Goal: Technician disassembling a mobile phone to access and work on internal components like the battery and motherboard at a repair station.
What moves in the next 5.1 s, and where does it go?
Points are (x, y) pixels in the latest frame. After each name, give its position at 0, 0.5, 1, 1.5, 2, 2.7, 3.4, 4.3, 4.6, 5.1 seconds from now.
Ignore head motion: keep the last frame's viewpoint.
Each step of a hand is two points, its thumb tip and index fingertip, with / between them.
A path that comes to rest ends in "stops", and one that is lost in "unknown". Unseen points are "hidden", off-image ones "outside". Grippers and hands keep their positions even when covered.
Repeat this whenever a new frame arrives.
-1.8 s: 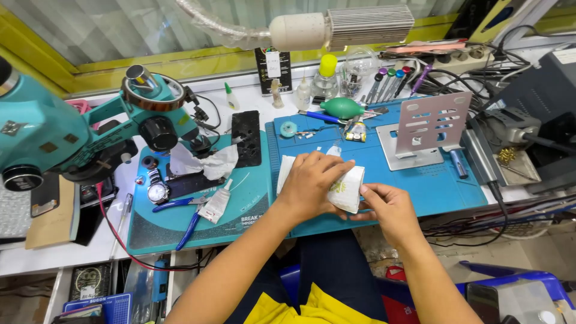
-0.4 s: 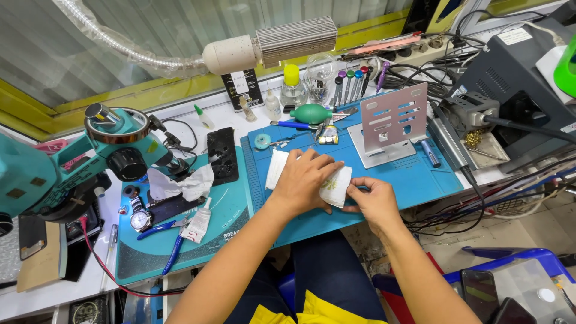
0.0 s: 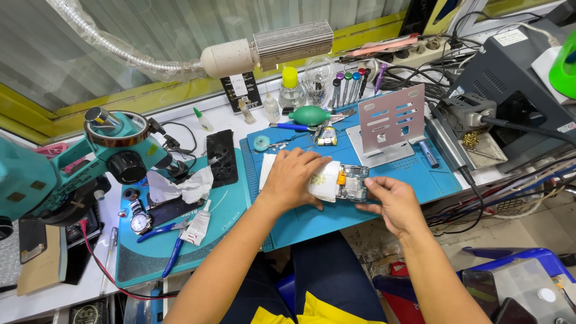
opened phone with orange flex cable: (342, 182) (377, 192) (354, 194) (305, 177) (309, 170) (313, 174) (312, 178) (316, 177) (319, 176) (321, 177)
phone motherboard: (355, 183) (407, 196) (382, 189) (300, 152) (294, 152) (325, 160) (336, 182) stops
left hand: (318, 211)/(328, 161) (318, 217)/(325, 163) (301, 162)/(306, 144) (290, 193)/(289, 182) (301, 193)/(297, 181) (306, 205)/(300, 153) (273, 166)/(275, 145) (307, 170)/(312, 153) (315, 173)/(320, 160) (326, 175)/(324, 159)
right hand: (365, 180)/(364, 184) (424, 192)/(416, 191) (397, 178)/(387, 178) (356, 166)/(347, 160) (346, 190)/(339, 177) (358, 194)/(350, 188) (352, 191)/(349, 177) (348, 199)/(348, 171) (341, 197)/(338, 168) (341, 195)/(336, 166)

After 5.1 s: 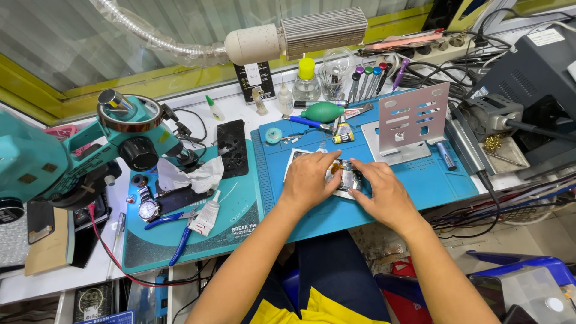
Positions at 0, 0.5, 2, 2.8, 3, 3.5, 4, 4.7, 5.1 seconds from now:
opened phone with orange flex cable: (335, 173) (330, 172) (319, 172) stops
phone motherboard: (351, 176) (350, 175) (365, 165) (366, 162) (365, 161) (335, 175) (339, 175) (339, 179) (315, 183)
left hand: (340, 172)/(339, 155) (330, 166)/(330, 154) (288, 156)/(289, 140) (294, 159)/(290, 142) (294, 158)/(289, 140) (295, 158)/(287, 138) (292, 157)/(278, 136) (296, 152)/(277, 135) (308, 189)/(301, 191)
right hand: (354, 193)/(351, 163) (354, 192)/(349, 160) (384, 162)/(370, 152) (388, 158)/(368, 158) (386, 159)/(372, 162) (326, 187)/(327, 165) (327, 188)/(328, 168) (329, 186)/(330, 166) (330, 174)/(319, 170)

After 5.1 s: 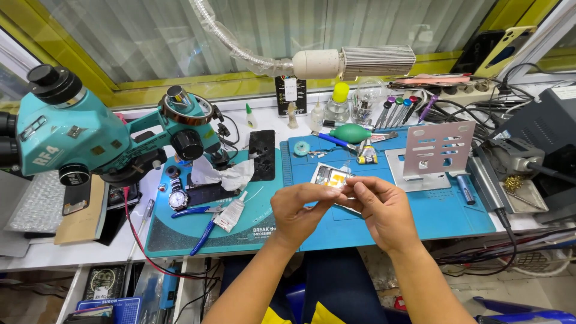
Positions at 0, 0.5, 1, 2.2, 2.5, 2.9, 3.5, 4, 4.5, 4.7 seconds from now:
opened phone with orange flex cable: (340, 181) (340, 181) (340, 181) (340, 181) (340, 181) (340, 181) (355, 189) (353, 187) (355, 194) (353, 194)
phone motherboard: (346, 191) (349, 203) (348, 197) hidden hidden (379, 194) hidden hidden (358, 200) (361, 201)
left hand: (340, 194)/(335, 194) (344, 208)/(352, 216) (344, 202)/(344, 203) (311, 173)/(309, 165) (305, 174)/(304, 166) (300, 181)/(304, 169) (349, 211)/(353, 164) (346, 191)/(342, 146) (359, 217)/(362, 168) (361, 218)/(365, 171)
right hand: (358, 185)/(347, 181) (359, 198)/(351, 192) (360, 195)/(354, 192) unknown

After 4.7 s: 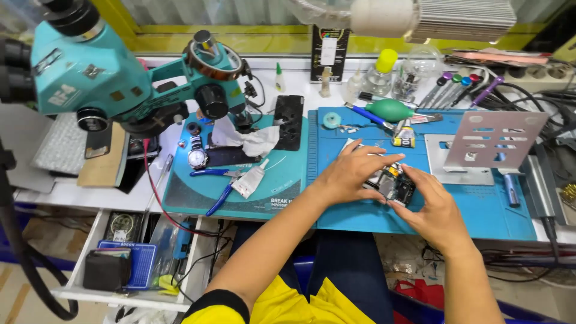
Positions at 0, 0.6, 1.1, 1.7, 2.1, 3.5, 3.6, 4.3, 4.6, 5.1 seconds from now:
opened phone with orange flex cable: (383, 177) (378, 173) (378, 173) (378, 173) (378, 173) (378, 173) (378, 173) (384, 175) (379, 179) (373, 207)
phone motherboard: (391, 185) (410, 193) (407, 194) (406, 197) (404, 201) (430, 202) (434, 200) (461, 193) (445, 197) (450, 198)
crumpled white tissue: (246, 138) (246, 138) (225, 129) (156, 145) (171, 136) stops
left hand: (386, 204)/(401, 154) (369, 195)/(382, 147) (224, 139)/(226, 136) (161, 139)/(154, 132) (258, 194)/(250, 178) (333, 193)/(338, 170) (350, 194)/(363, 162) (358, 191)/(382, 147) (350, 195)/(377, 148) (345, 224)/(367, 172)
right hand: (394, 204)/(402, 166) (419, 213)/(434, 172) (416, 214)/(431, 174) (418, 217)/(433, 175) (413, 221)/(427, 180) (427, 222)/(446, 189) (431, 219)/(451, 189) (479, 201)/(452, 197) (437, 215)/(453, 193) (419, 203)/(423, 191)

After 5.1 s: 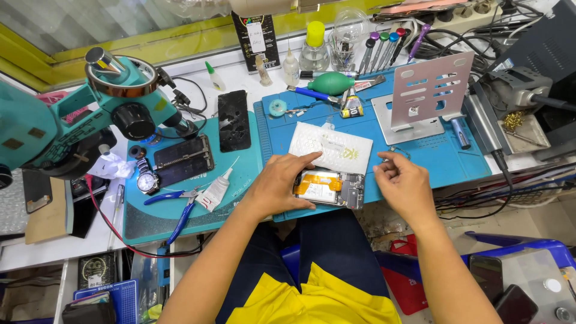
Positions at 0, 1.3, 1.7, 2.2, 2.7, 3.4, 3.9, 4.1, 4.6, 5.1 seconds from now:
white bubble-wrap pouch: (330, 148) (322, 146) (320, 149) (319, 147) (321, 142) (308, 97) (316, 116) (317, 111) (315, 121) (306, 127)
opened phone with orange flex cable: (326, 188) (354, 189) stops
left hand: (311, 210)/(319, 153) (338, 166)/(328, 130) (337, 152)/(320, 112) (340, 154)/(319, 118) (330, 143)/(318, 108) (339, 124)/(345, 113) (310, 143)/(342, 81) (326, 141)/(339, 83) (318, 143)/(338, 96) (307, 151)/(324, 103)
right hand: (378, 169)/(380, 157) (343, 162)/(338, 149) (319, 181)/(317, 155) (332, 173)/(312, 164) (319, 167)/(319, 150) (349, 130)/(337, 131) (355, 122)/(356, 115) (355, 120)/(355, 114) (348, 126)/(350, 124) (358, 130)/(355, 129)

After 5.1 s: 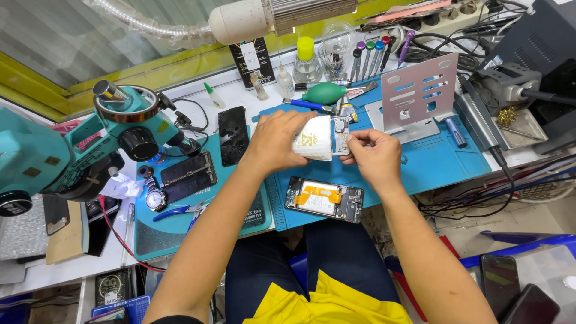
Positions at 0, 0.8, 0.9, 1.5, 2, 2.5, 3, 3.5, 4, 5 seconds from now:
white bubble-wrap pouch: (301, 138) (300, 148) (298, 148) (285, 138) (267, 134) (253, 127) (274, 115) (285, 112) (306, 126) (304, 136)
gray phone screen frame: (340, 137) (336, 157) (337, 157) (333, 149) stops
left hand: (303, 161)/(315, 114) (296, 172)/(315, 130) (297, 172)/(315, 130) (281, 162)/(303, 122) (260, 159)/(282, 119) (250, 151)/(270, 110) (294, 123)/(304, 118) (311, 117)/(317, 114) (330, 139)/(304, 101) (338, 141)/(290, 125)
right hand: (351, 138)/(348, 136) (331, 172)/(332, 150) (330, 172)/(333, 153) (345, 169)/(343, 154) (360, 174)/(358, 159) (360, 178)/(359, 163) (353, 173)/(353, 150) (352, 167)/(351, 148) (346, 161)/(338, 148) (317, 162)/(319, 152)

